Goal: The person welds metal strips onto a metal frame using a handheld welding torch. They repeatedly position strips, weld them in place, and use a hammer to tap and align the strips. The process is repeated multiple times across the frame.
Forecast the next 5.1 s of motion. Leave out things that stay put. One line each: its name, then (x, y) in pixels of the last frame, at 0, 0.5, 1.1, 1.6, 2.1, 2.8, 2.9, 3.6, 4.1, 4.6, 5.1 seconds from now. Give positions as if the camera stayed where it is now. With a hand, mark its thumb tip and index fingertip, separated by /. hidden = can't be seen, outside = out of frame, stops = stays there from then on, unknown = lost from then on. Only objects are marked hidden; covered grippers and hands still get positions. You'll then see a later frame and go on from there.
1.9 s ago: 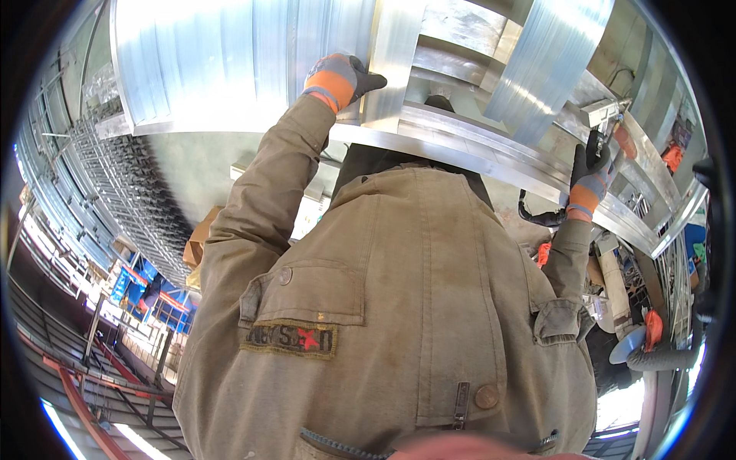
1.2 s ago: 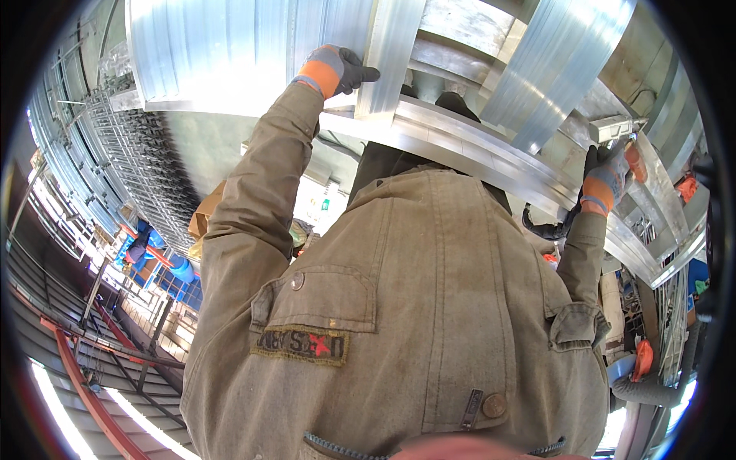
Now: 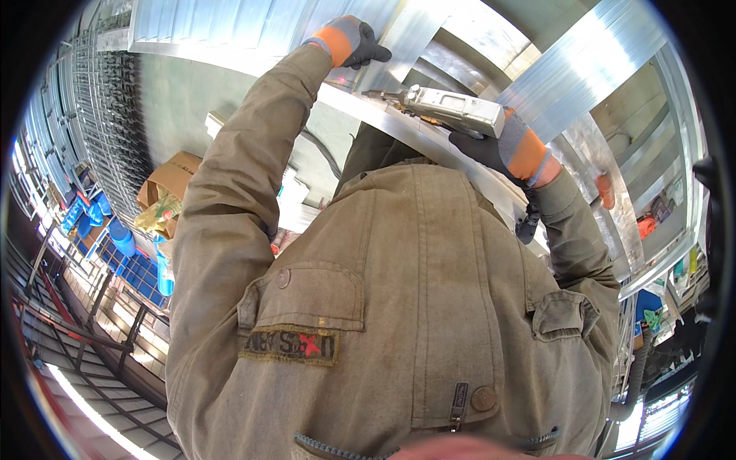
handheld welding torch: (453, 112) (445, 108) (444, 110) (445, 109) (448, 111) (455, 114) (456, 115) (474, 123) (450, 108) (444, 107) (445, 105)
left hand: (390, 56)/(367, 58) (391, 57)/(368, 58) (392, 58)/(370, 58) (389, 58)/(368, 55) (389, 58)/(367, 57) (390, 60)/(367, 60) (389, 61)/(366, 60) (372, 42)/(360, 47) (242, 71)/(254, 69) (258, 75)/(296, 70) (262, 76)/(298, 80)
right hand: (458, 140)/(449, 115) (450, 135)/(444, 112) (448, 135)/(442, 113) (451, 137)/(442, 115) (453, 139)/(446, 118) (458, 139)/(454, 118) (458, 139)/(454, 118) (473, 149)/(466, 125) (452, 139)/(440, 115) (446, 135)/(435, 112) (450, 136)/(441, 114)

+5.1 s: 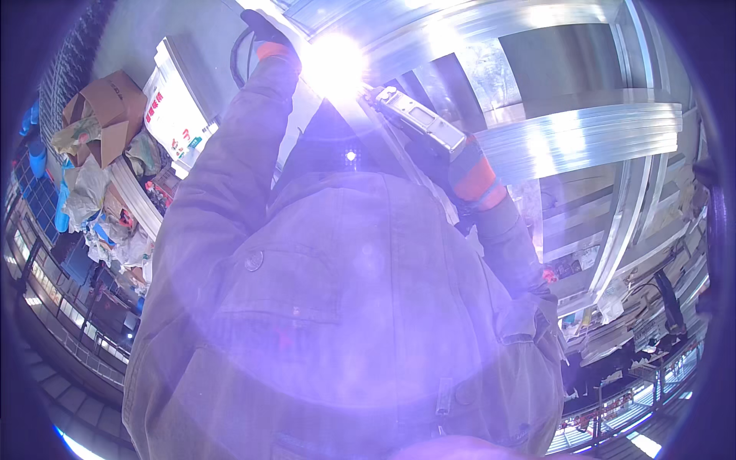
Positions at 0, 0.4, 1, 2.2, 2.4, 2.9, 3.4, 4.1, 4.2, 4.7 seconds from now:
handheld welding torch: (421, 121) (422, 122) (425, 124) (505, 189) (516, 237) (523, 254) (525, 235) (519, 216) (522, 226) (519, 226)
long aluminium strip: hidden hidden hidden hidden hidden (531, 116) (541, 85) (543, 75) (544, 74) (519, 65)
left hand: (249, 13)/(277, 33) (251, 14)/(277, 35) (250, 16)/(275, 38) (350, 4)/outside (481, 105)/(483, 76) (492, 141)/(491, 105) (478, 95)/(474, 87) (464, 89)/(466, 110) (459, 95)/(462, 117) (437, 93)/(442, 115)
right hand: (414, 152)/(413, 127) (411, 150)/(410, 125) (416, 152)/(415, 126) (479, 209)/(495, 189) (497, 240)/(514, 235) (509, 256)/(512, 258) (514, 240)/(525, 249) (499, 228)/(520, 239) (498, 228)/(519, 236) (407, 139)/(376, 135)

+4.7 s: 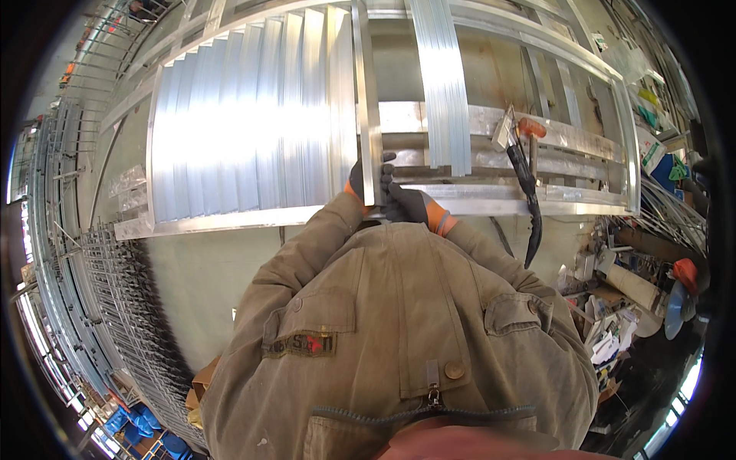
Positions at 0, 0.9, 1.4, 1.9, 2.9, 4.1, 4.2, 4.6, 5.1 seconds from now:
long aluminium strip: (367, 98) (362, 103) (369, 100) (371, 99) (370, 98) (374, 128) (374, 130) (372, 136) (372, 138)
left hand: (375, 153)/(391, 157) (376, 160)/(367, 144) (369, 163)/(365, 159) (370, 163)/(366, 159) (371, 163)/(368, 161) (374, 168)/(362, 164) (373, 169)/(360, 164) (368, 168)/(353, 162) (367, 166)/(353, 164)
right hand: (392, 183)/(383, 202) (377, 191)/(375, 197) stops

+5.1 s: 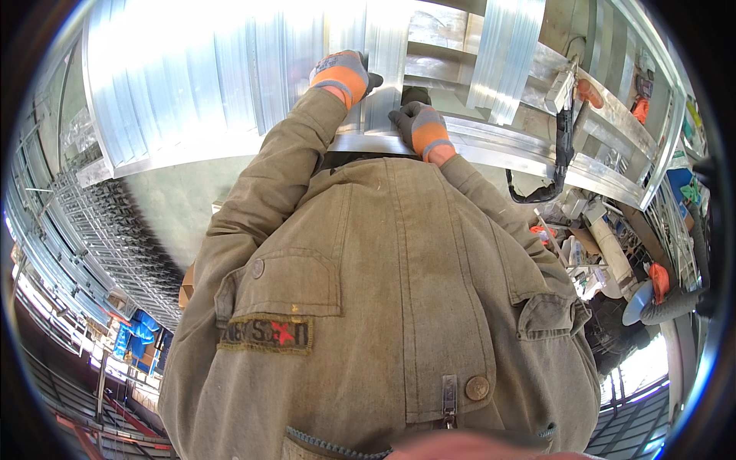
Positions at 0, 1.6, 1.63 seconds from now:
handheld welding torch: (560, 92) (568, 126) (559, 128)
long aluminium strip: (388, 41) (381, 54) (380, 55)
right hand: (392, 115)/(401, 117) (557, 152)/(555, 138) (551, 153)/(547, 136)

